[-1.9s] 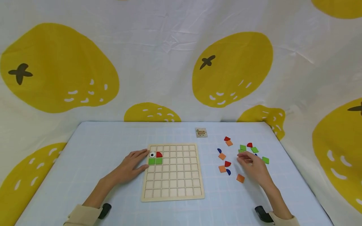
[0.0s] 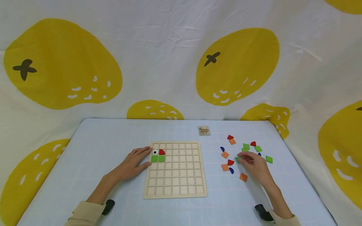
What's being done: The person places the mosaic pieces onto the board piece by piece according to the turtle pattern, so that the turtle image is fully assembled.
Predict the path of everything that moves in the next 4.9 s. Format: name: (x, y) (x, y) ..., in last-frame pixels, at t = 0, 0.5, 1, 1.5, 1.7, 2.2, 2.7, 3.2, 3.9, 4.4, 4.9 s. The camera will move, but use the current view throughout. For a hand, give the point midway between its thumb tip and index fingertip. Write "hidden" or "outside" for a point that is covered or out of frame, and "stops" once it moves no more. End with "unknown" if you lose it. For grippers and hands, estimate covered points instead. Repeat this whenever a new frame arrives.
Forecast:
teal green square tile: (238, 159) (224, 155) (210, 153) (197, 153) (191, 154) (176, 156) (167, 162) (161, 165) stops
right hand: (239, 159) (224, 155) (210, 154) (197, 154) (190, 155) (176, 157) (166, 162) (161, 165) (160, 165) (170, 163) (190, 158)

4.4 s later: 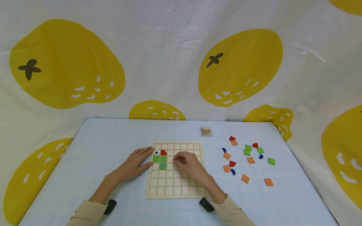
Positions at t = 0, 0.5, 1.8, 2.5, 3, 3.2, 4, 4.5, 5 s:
red quarter-circle tile: (232, 164) (232, 164) (233, 163) (231, 163) (221, 161) (216, 160) (191, 161) (176, 164) (166, 171)
right hand: (172, 163) (192, 159) (229, 162) (228, 162) (219, 161) (214, 162) (190, 164) (175, 167) (165, 171)

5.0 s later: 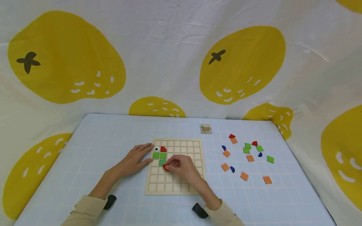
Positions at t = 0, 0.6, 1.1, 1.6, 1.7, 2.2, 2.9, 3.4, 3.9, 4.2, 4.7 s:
right hand: (165, 168) (160, 172) (160, 172) (160, 173) (160, 173) (160, 172) (175, 163) (194, 158) (211, 154) (220, 152) (226, 153)

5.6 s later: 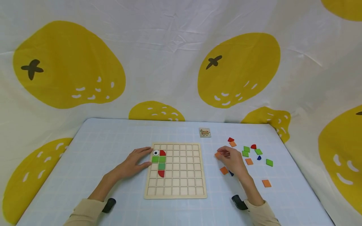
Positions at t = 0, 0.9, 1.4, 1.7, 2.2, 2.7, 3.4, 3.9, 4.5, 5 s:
orange square tile: (218, 155) (195, 154) (183, 158) (176, 161) (170, 165) stops
right hand: (217, 154) (195, 155) (183, 158) (176, 161) (169, 165) (168, 167) (183, 163) (200, 160) (216, 164) (221, 168)

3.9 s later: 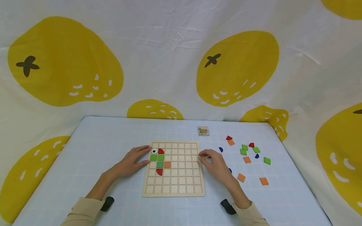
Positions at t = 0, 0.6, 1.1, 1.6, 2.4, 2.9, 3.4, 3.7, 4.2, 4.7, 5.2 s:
orange square tile: (222, 169) (222, 169) (222, 169) (221, 166) (210, 160) (197, 159) (183, 161) (176, 164) (168, 169) (167, 172) (167, 172)
right hand: (198, 159) (214, 163) (220, 167) (217, 167) (208, 161) (196, 160) (182, 162) (174, 164) (167, 169) (166, 172) (165, 172)

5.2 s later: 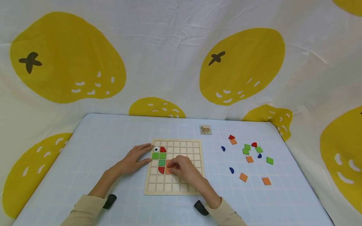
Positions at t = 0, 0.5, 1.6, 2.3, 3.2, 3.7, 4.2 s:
orange square tile: (243, 178) (243, 178) hidden hidden (244, 177) (236, 171) (225, 164)
right hand: (167, 171) (174, 169) (214, 162) (234, 169) (239, 178) (233, 173) (223, 165)

